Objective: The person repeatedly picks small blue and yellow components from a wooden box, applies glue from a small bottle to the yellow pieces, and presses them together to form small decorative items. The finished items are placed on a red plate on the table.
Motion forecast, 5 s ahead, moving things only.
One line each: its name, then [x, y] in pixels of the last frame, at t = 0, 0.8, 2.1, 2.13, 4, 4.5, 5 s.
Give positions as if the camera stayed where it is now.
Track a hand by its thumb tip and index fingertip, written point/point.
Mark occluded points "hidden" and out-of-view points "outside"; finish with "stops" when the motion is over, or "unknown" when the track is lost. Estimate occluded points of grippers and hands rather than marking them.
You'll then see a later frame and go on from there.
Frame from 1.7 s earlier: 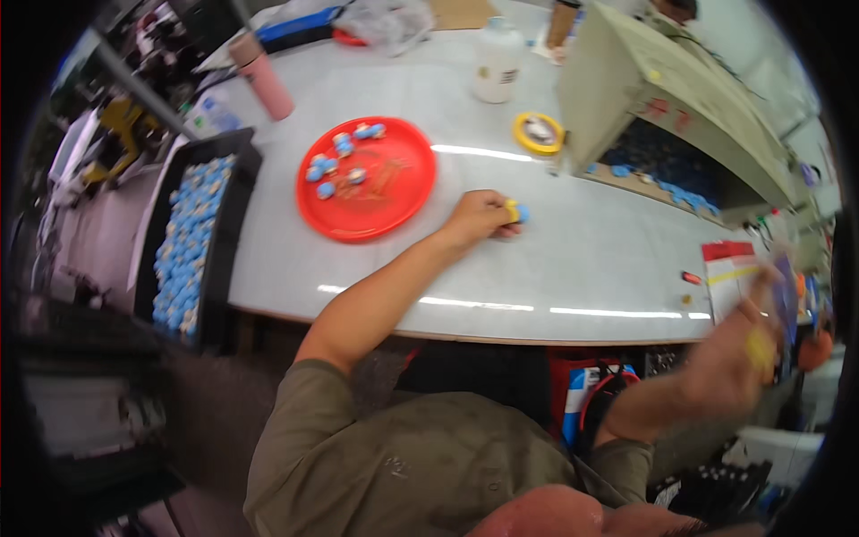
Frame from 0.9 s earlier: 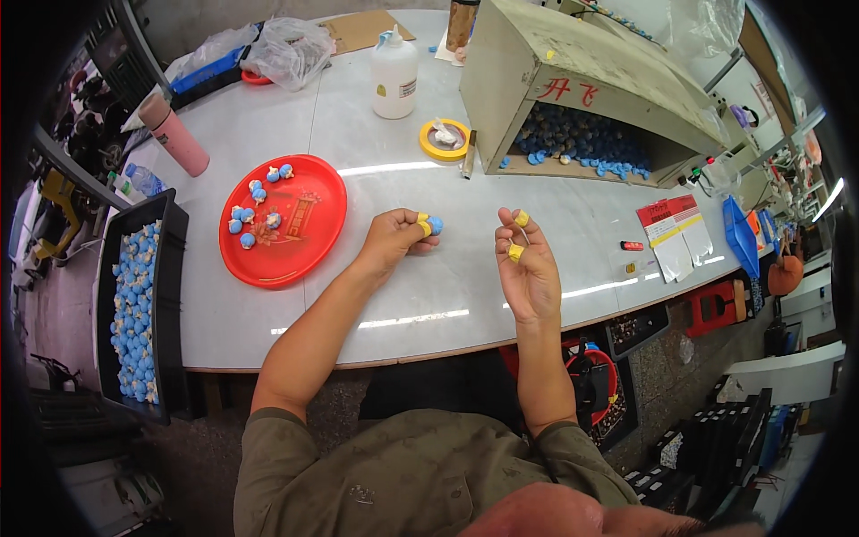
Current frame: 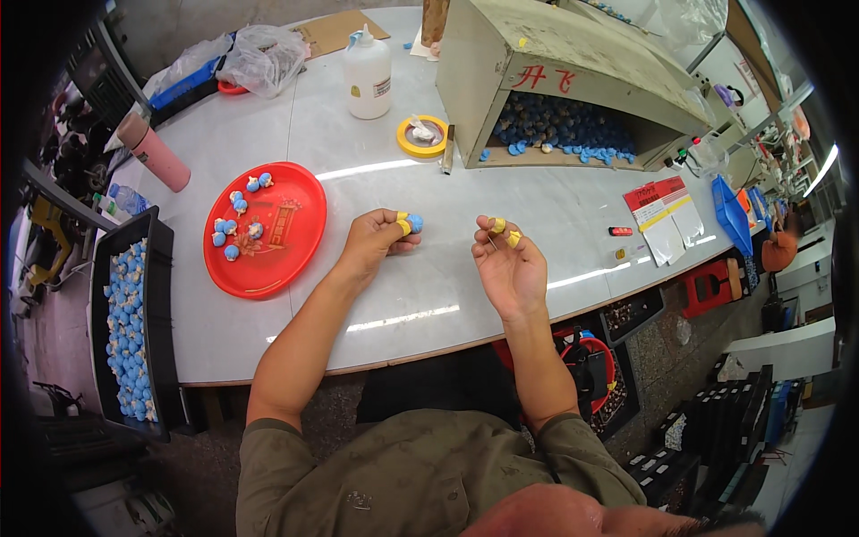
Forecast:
blue and cream toy figure: [413, 223] [428, 230] [255, 230] [258, 231] [250, 272] stops
left hand: [407, 222]/[410, 222] [419, 229]/[426, 229] [267, 238]/[253, 214] [283, 238]/[270, 213] [415, 213]/[420, 214] [421, 226]/[425, 226] [412, 226]/[417, 223]
right hand: [513, 231]/[500, 220] [441, 227]/[443, 228] [499, 217]/[496, 214] [500, 213]/[497, 211] outside unknown

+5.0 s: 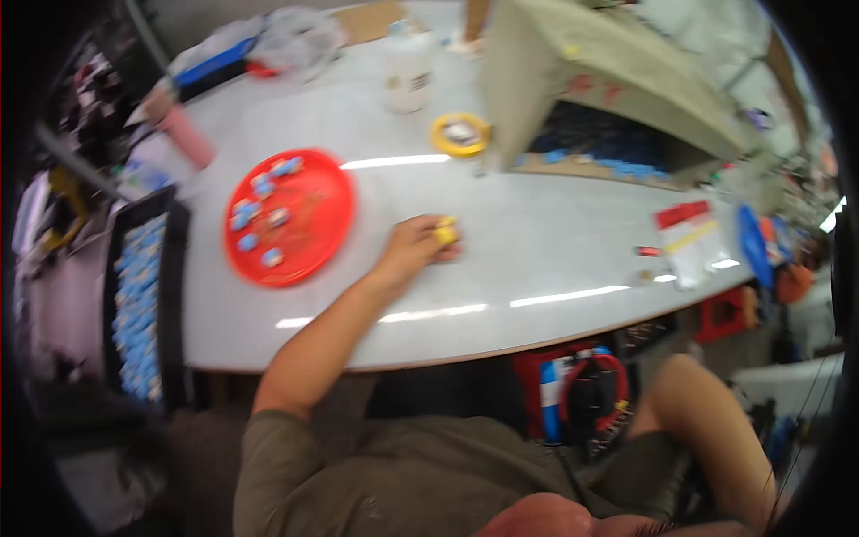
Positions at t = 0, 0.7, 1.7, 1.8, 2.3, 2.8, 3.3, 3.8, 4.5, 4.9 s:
blue and cream toy figure: [451, 230] [462, 240] [465, 250] [467, 250] [473, 272] stops
small clear glue bottle: [646, 277] [654, 270] [532, 259] [537, 260] [519, 288] [514, 288] [512, 292] [507, 297] [513, 296] [520, 292]
left hand: [451, 229]/[455, 226] [462, 242]/[463, 235] [466, 249]/[470, 238] [465, 249]/[471, 239] [474, 279]/[476, 266] [474, 284]/[479, 269] [476, 275]/[476, 266] stops

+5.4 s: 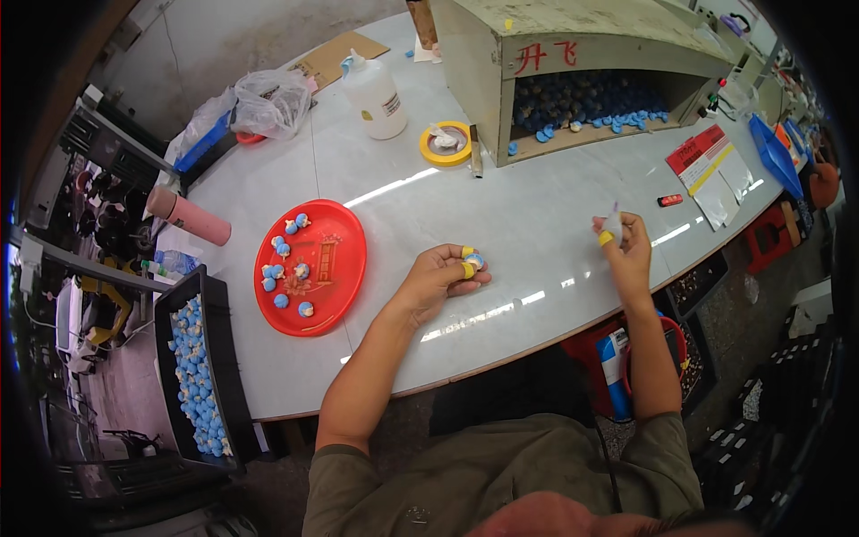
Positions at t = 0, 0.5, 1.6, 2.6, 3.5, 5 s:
blue and cream toy figure: [475, 260] [476, 259] [473, 257] [464, 242] stops
small clear glue bottle: [613, 227] [656, 221] stops
small blue plastic cap: [511, 148] [511, 148] [529, 154] [473, 242] stops
left hand: [474, 263]/[477, 254] [477, 263]/[477, 252] [477, 262]/[474, 248] [465, 247]/[462, 238] stops
right hand: [604, 231]/[611, 218] [661, 218]/[677, 215] [541, 158]/[535, 145] [484, 252]/[481, 232] [490, 248]/[487, 229] [486, 245]/[476, 223]

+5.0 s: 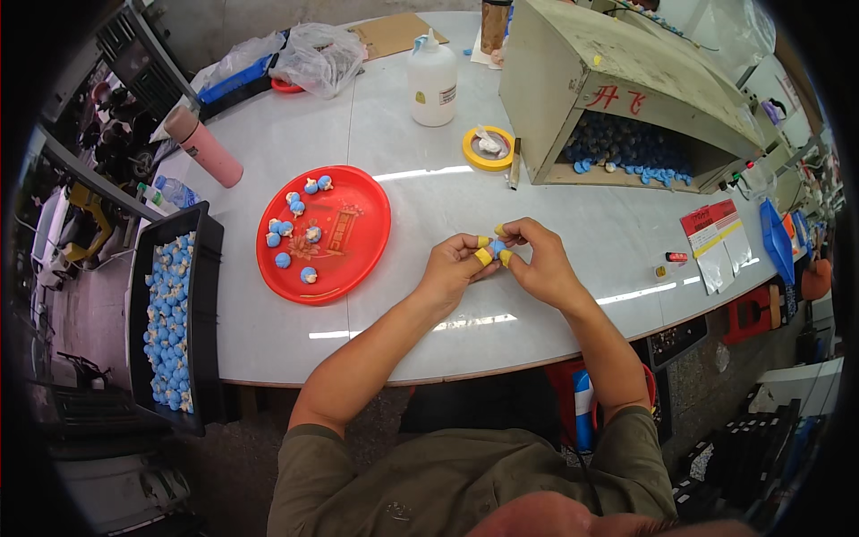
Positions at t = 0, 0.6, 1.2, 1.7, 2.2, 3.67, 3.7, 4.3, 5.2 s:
blue and cream toy figure: [494, 248] [486, 248] [499, 258] [500, 256] [499, 251] [404, 194] [384, 191] [370, 189] [349, 186]
left hand: [490, 250]/[489, 244] [482, 240]/[488, 244] [495, 248]/[497, 251] [495, 247]/[497, 250] [494, 244]/[495, 245] [403, 206]/[413, 199] [379, 201]/[389, 191] [333, 208]/[350, 195] [501, 262]/[499, 235]
right hand: [510, 255]/[505, 231] [493, 245]/[496, 249] [505, 245]/[509, 257] [505, 244]/[510, 256] [507, 240]/[506, 250] [527, 223]/[523, 211] [532, 218]/[530, 206] [563, 156]/[569, 143] [511, 248]/[506, 254]

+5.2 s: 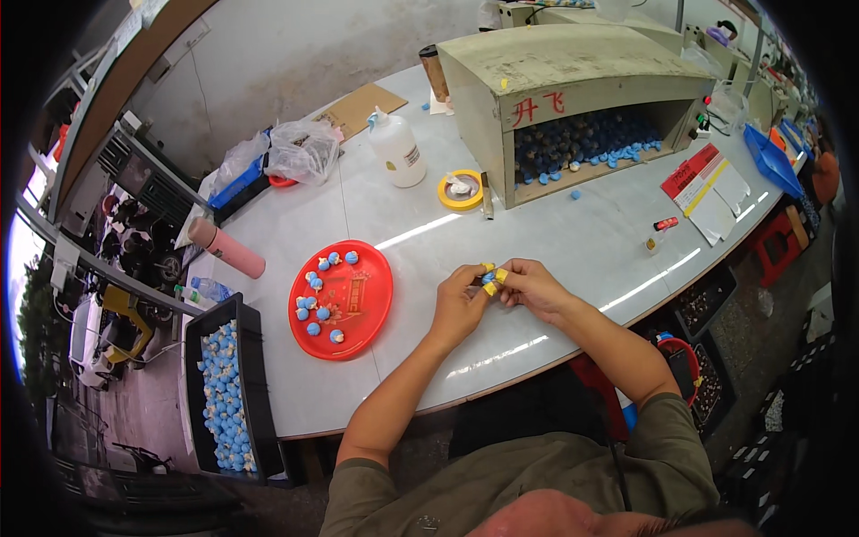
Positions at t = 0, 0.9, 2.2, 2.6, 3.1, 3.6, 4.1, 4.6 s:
blue and cream toy figure: [489, 279] [496, 286] [504, 310] [503, 309] stops
small clear glue bottle: [652, 242] [652, 242] [538, 312] [534, 312] [530, 320] [531, 318] [533, 319] [554, 307]
left hand: [493, 287]/[486, 264] [502, 290]/[499, 275] [505, 313]/[509, 303] [504, 312]/[508, 303] [499, 304]/[503, 298] [502, 307]/[506, 303] [501, 306]/[505, 302] [496, 304]/[501, 298]
right hand: [498, 272]/[497, 279] [648, 246]/[677, 237] [527, 315]/[532, 299] [523, 315]/[529, 301] [519, 321]/[525, 307] [520, 319]/[526, 304] [522, 320]/[528, 307] [542, 307]/[550, 294]

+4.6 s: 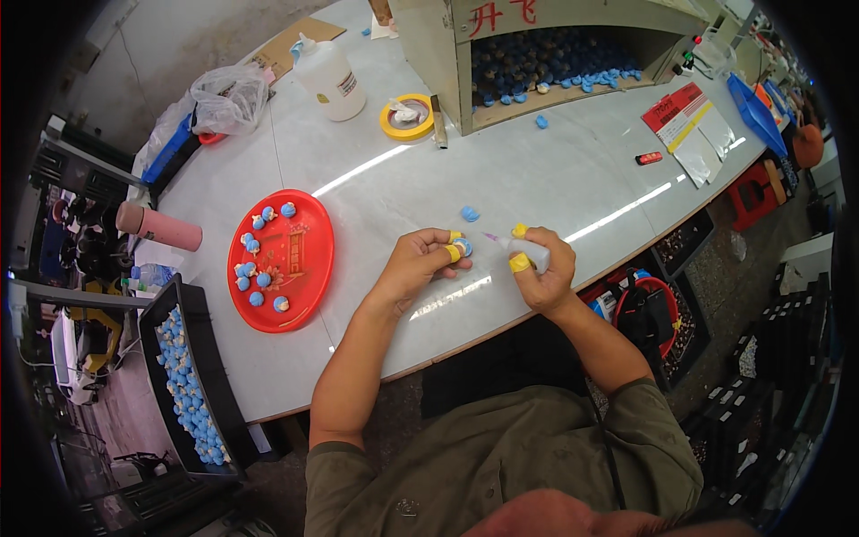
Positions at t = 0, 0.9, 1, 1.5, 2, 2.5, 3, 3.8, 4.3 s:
blue and cream toy figure: [462, 247] [437, 224] [433, 224] [430, 214] [439, 212] [441, 214] [441, 214] [442, 222] [450, 224]
small clear glue bottle: [528, 251] [625, 190] stops
small blue plastic cap: [468, 213] [468, 213] [468, 213] [441, 203] [447, 205] [446, 210] [444, 211] hidden hidden
left hand: [458, 247]/[463, 239] [439, 227]/[440, 221] [436, 227]/[437, 220] [435, 219]/[434, 212] [430, 216]/[434, 208] [435, 218]/[438, 207] [437, 218]/[438, 207] [431, 213]/[442, 216] [442, 217]/[447, 217]
right hand: [514, 252]/[523, 237] [576, 213]/[574, 197] [511, 223]/[491, 199] [450, 210]/[439, 183] [450, 210]/[444, 193] [452, 218]/[446, 201] [453, 216]/[448, 204] [444, 211]/[450, 213] [451, 208]/[464, 222]

